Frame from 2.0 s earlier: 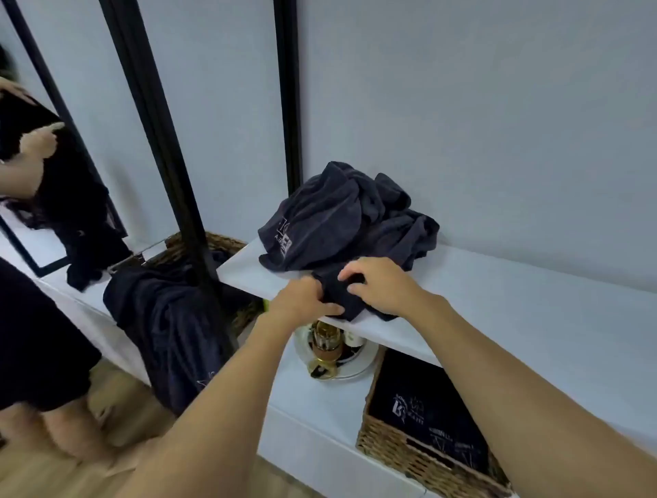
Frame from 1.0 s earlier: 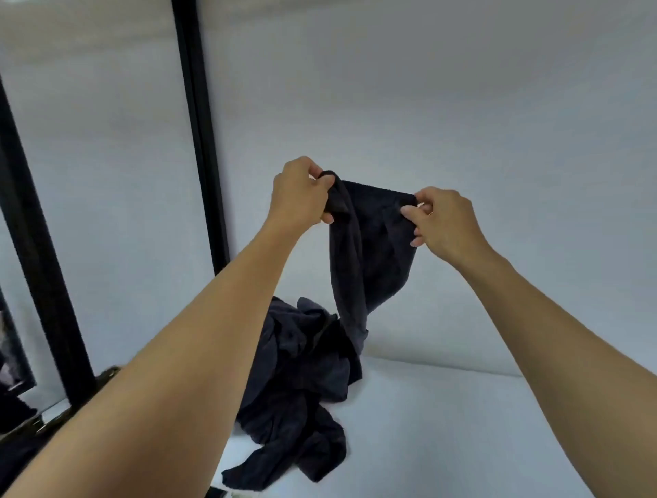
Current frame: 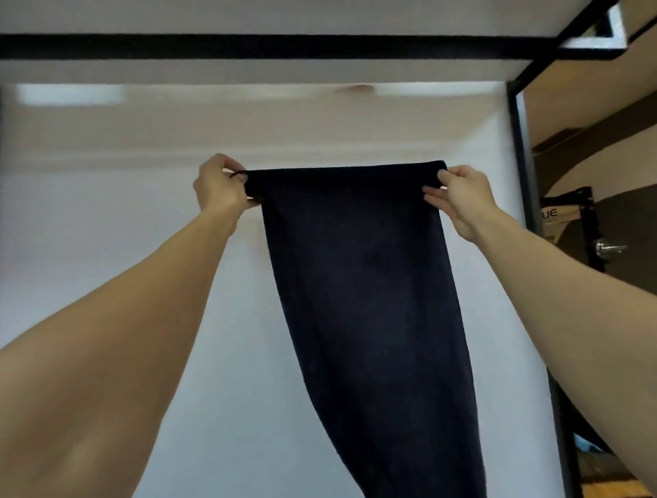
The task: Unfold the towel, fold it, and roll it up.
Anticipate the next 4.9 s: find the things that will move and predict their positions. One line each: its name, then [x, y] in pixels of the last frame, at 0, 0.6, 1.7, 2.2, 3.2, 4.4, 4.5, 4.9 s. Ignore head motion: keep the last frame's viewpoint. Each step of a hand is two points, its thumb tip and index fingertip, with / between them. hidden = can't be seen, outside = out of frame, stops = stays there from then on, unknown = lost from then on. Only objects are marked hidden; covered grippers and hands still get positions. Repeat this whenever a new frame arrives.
dark navy towel with logo: [375, 329] [337, 366] outside outside outside outside outside outside
left hand: [232, 185]/[242, 176] [197, 178]/[208, 166] outside outside outside [131, 465]/[127, 470] [136, 444]/[113, 456] [171, 418]/[176, 389]
right hand: [440, 173]/[438, 174] [460, 192]/[477, 201] outside outside outside [449, 405]/[450, 393] [446, 391]/[464, 393] [430, 367]/[423, 345]

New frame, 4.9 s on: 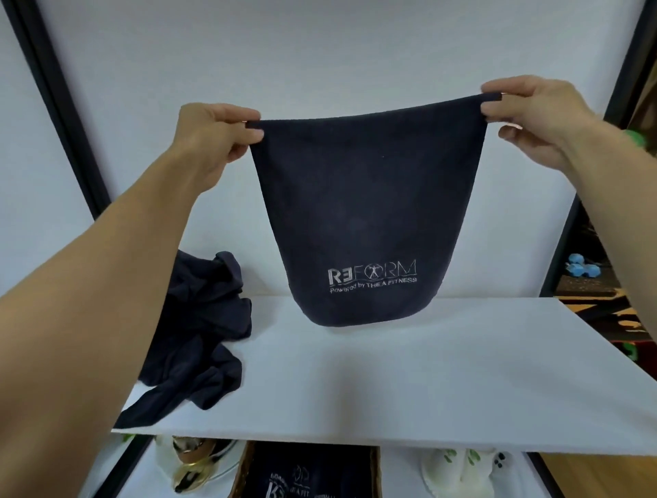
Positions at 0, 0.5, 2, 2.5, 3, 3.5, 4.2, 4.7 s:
dark navy towel with logo: [368, 211] [355, 188] [346, 371] [357, 367] [356, 378] [350, 366] [347, 360] [346, 357]
left hand: [260, 137]/[260, 119] [250, 106]/[251, 104] [306, 349]/[298, 327] [280, 334]/[298, 323] [315, 459]/[341, 435] [325, 395]/[335, 389] [321, 388]/[319, 375] [314, 373]/[321, 369]
right hand: [484, 109]/[482, 90] [464, 95]/[463, 92] [374, 336]/[378, 322] [410, 367]/[422, 352] [404, 413]/[429, 383] [394, 405]/[381, 393] [399, 403]/[387, 392] [383, 373]/[375, 367]

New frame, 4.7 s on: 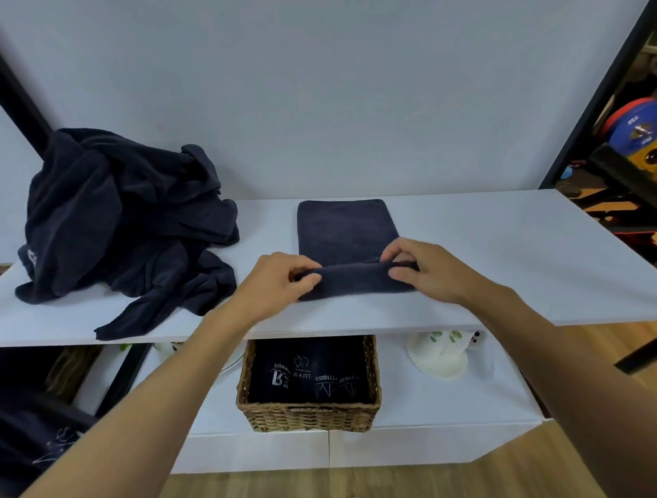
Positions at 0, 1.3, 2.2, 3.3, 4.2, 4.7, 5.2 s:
dark navy towel with logo: [350, 255] [352, 227] [349, 204] [352, 183] [571, 188] [575, 187] [577, 178]
left hand: [317, 273]/[323, 268] [317, 234]/[325, 237] [328, 221]/[327, 203] [328, 182]/[329, 168] [563, 189]/[554, 172] [560, 190]/[545, 176] [404, 175]/[409, 174]
right hand: [391, 268]/[382, 263] [375, 249]/[369, 230] [360, 209]/[354, 205] [354, 201]/[360, 187] [565, 189]/[567, 201] [569, 186]/[572, 178] [409, 145]/[393, 140]

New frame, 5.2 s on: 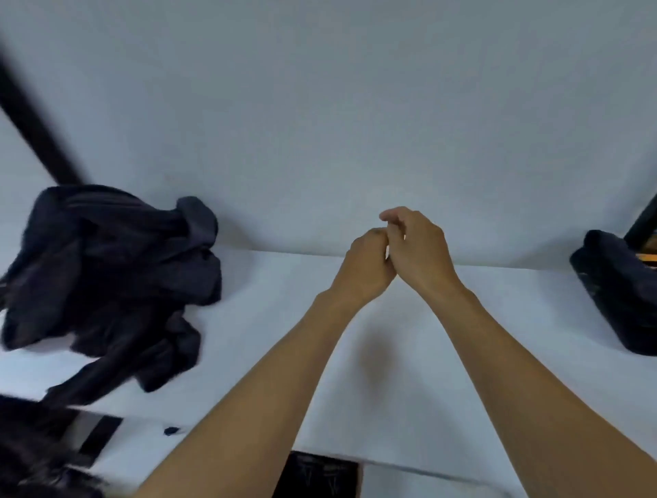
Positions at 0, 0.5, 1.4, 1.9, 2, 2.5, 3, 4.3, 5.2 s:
dark navy towel with logo: hidden [130, 316] [153, 155] [255, 101] [274, 107] [333, 86] [332, 103] outside [364, 309]
left hand: [390, 255]/[398, 251] [107, 296]/[112, 288] [78, 61]/[112, 61] outside outside outside outside unknown
right hand: [397, 221]/[381, 211] [138, 299]/[141, 283] [174, 39]/[172, 6] outside outside outside [408, 56]/[398, 55] unknown

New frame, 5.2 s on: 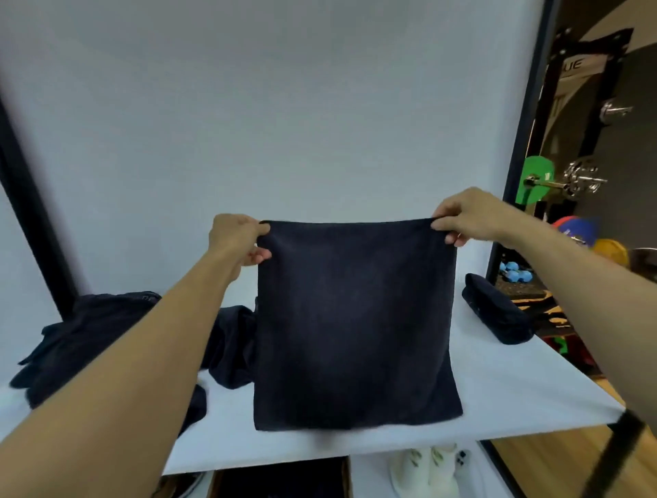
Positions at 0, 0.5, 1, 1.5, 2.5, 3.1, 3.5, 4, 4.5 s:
dark navy towel with logo: [354, 323] [351, 358] [352, 360] [350, 360] [398, 282] [397, 235] [399, 250] [405, 213] [417, 362]
left hand: [267, 228]/[264, 229] [288, 279]/[280, 279] [298, 317]/[296, 311] [288, 392]/[264, 400] [301, 199]/[295, 174] [292, 131]/[285, 130] [313, 154]/[312, 135] [325, 140]/[320, 139] [328, 363]/[325, 357]
right hand: [438, 226]/[435, 228] [372, 274]/[381, 277] [389, 316]/[389, 314] [430, 384]/[445, 389] [486, 164]/[485, 160] [528, 137]/[519, 124] [514, 146]/[513, 131] [520, 129]/[515, 126] [535, 329]/[528, 334]

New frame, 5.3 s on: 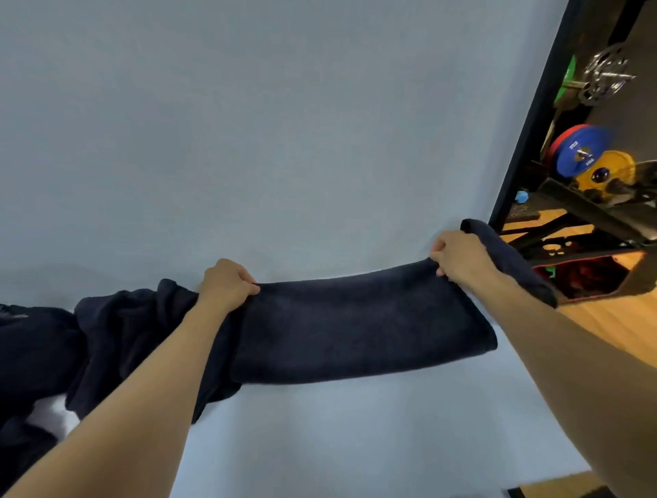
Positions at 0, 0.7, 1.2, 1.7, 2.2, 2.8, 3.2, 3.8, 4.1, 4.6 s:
dark navy towel with logo: [359, 327] [359, 328] [375, 393] [371, 420] [369, 396] [365, 400] [370, 390] [364, 394] [360, 384] [359, 364]
left hand: [255, 291]/[254, 290] [290, 369]/[305, 351] [373, 453]/[368, 413] outside/[358, 486] [339, 429]/[333, 422] [331, 416]/[327, 409] [322, 412]/[320, 409] [328, 427]/[324, 431] [337, 466]/[312, 447] [309, 381]/[311, 384]
right hand: [444, 257]/[436, 260] [392, 287]/[409, 285] [443, 413]/[467, 413] outside/[427, 477] [436, 441]/[429, 410] [427, 487]/[413, 459] [468, 403]/[456, 404] [428, 449]/[410, 412] [428, 419]/[417, 413] [410, 397]/[398, 383]

